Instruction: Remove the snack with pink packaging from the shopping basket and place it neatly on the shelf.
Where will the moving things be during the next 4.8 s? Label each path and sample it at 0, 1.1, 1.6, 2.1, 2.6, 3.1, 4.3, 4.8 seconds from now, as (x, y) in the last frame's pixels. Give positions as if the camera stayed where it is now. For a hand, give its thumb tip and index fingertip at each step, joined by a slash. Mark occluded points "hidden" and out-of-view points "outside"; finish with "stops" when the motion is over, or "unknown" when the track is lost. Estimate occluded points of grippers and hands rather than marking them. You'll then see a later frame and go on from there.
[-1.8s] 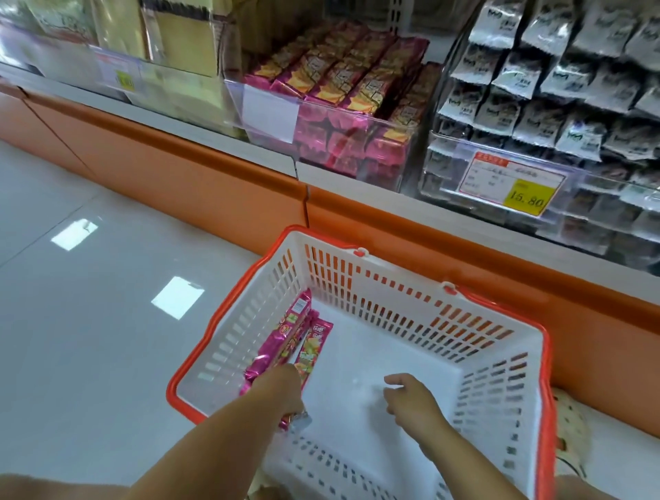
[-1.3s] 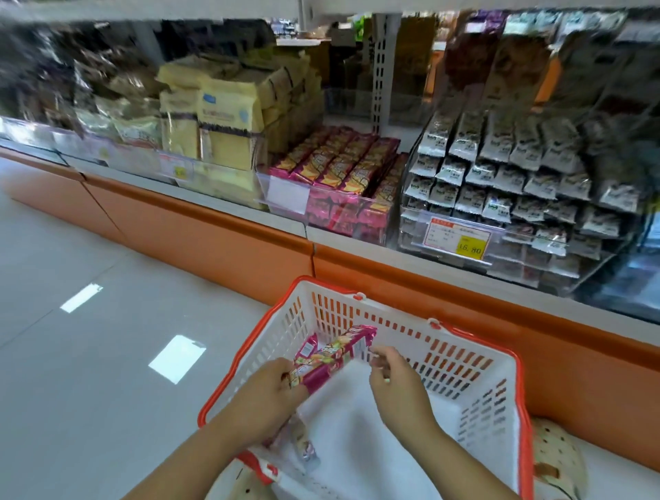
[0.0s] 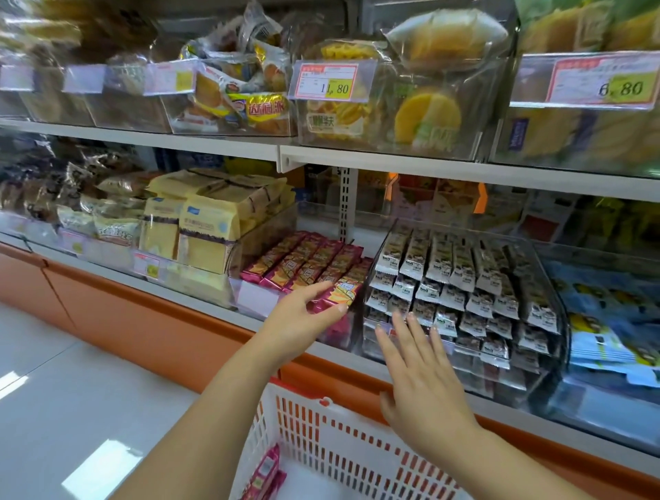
long pink snack pack: (345, 288) (357, 281) stops
long pink snack pack: (261, 477) (261, 477) (260, 482) outside outside outside (262, 250) (261, 254)
left hand: (345, 303)/(333, 275) outside outside outside outside outside (216, 309)/(216, 288) (251, 471)/(247, 458)
right hand: (385, 374)/(381, 312) outside/(348, 472) outside outside outside outside (262, 241)/(277, 247) (305, 446)/(301, 431)

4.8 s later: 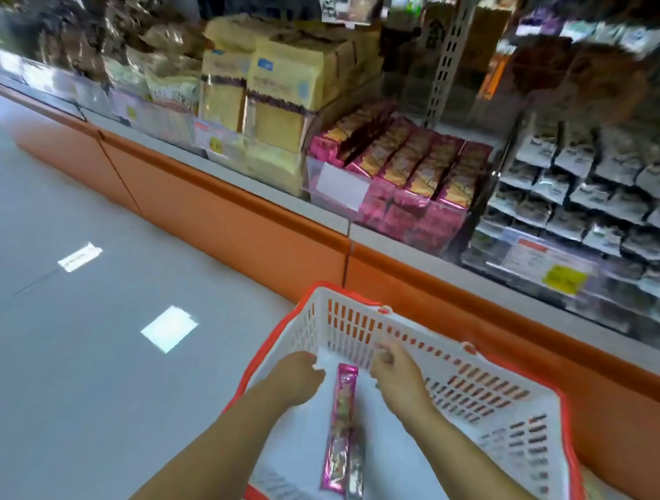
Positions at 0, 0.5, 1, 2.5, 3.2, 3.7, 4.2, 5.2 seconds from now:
long pink snack pack: (339, 427) (346, 426) (356, 423) (388, 147) (381, 150) stops
small silver snack pack: (356, 464) (356, 464) (356, 464) (356, 464) (356, 464) (356, 472) (400, 426) outside
left hand: (322, 365)/(314, 353) (344, 450)/(331, 443) (359, 449)/(350, 448) (324, 211)/(329, 184) (344, 441)/(341, 431) (351, 470)/(349, 469) (407, 419)/(398, 407) (587, 209)/(590, 144)
right hand: (377, 353)/(371, 339) (393, 454)/(384, 449) (374, 456)/(367, 433) (374, 168)/(383, 139) unknown

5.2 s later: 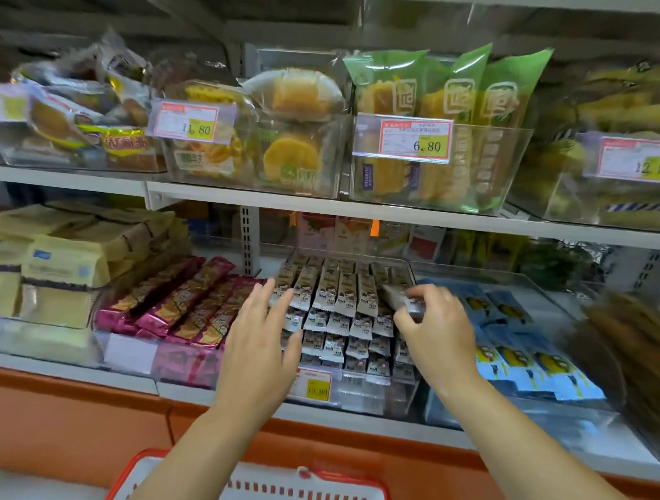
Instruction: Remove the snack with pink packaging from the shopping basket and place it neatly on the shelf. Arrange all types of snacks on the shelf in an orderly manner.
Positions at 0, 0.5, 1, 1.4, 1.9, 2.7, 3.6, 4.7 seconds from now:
small silver snack pack: (402, 300) (385, 293) stops
left hand: (299, 326)/(289, 283) (296, 333)/(292, 290) (416, 393)/(421, 339) (497, 374)/(482, 327) (497, 380)/(482, 331) (495, 341)/(482, 308) (480, 324)/(464, 300) (479, 319)/(466, 291)
right hand: (403, 305)/(408, 290) (367, 321)/(386, 285) (460, 338)/(455, 310) (513, 365)/(508, 335) (496, 366)/(490, 330) (524, 328)/(516, 299) (482, 319)/(485, 294) (476, 318)/(474, 300)

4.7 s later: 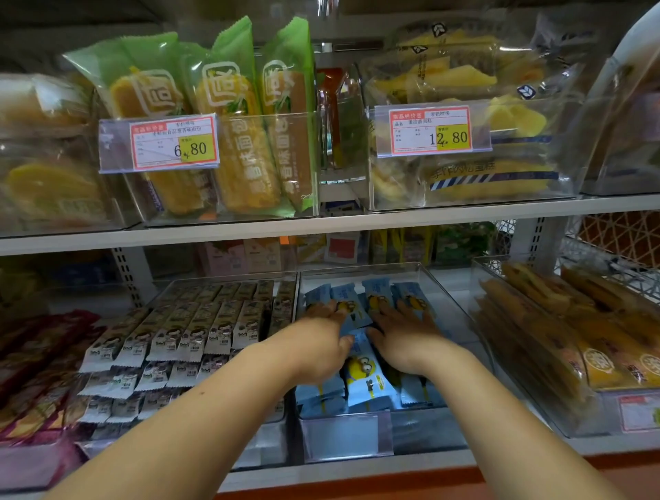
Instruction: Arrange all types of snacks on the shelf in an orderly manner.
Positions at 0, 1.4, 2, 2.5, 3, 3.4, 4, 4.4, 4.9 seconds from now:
left hand: (354, 331)/(346, 299) (296, 378)/(299, 322) (329, 416)/(332, 356) (333, 418)/(334, 356) (335, 399)/(332, 337) (333, 394)/(333, 335) (230, 383)/(236, 321) (153, 349)/(155, 306) (142, 368)/(152, 323)
right hand: (367, 325)/(370, 303) (381, 371)/(383, 338) (381, 388)/(383, 344) (374, 388)/(376, 343) (403, 322)/(418, 310) (381, 313)/(400, 296) (334, 325)/(339, 290) (213, 361)/(228, 307) (167, 380)/(196, 317)

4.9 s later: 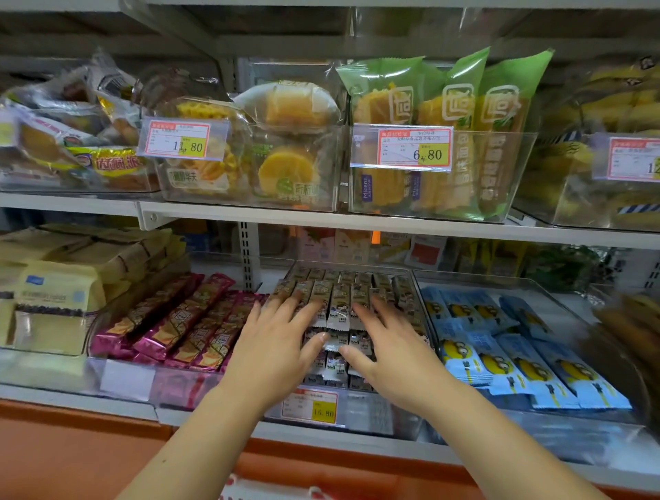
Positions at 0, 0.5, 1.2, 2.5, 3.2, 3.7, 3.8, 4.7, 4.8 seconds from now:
left hand: (324, 329)/(319, 294) (332, 329)/(326, 294) (301, 303)/(293, 275) (260, 290)/(263, 266) (169, 336)/(177, 307) (140, 335)/(144, 305) (126, 334)/(129, 306) (111, 340)/(118, 317) (112, 341)/(118, 317)
right hand: (340, 343)/(354, 294) (353, 339)/(366, 290) (414, 300)/(409, 276) (334, 269)/(332, 267) (181, 355)/(198, 319) (160, 366)/(181, 323) (152, 367)/(169, 322) (127, 361)/(152, 312) (128, 362)/(155, 312)

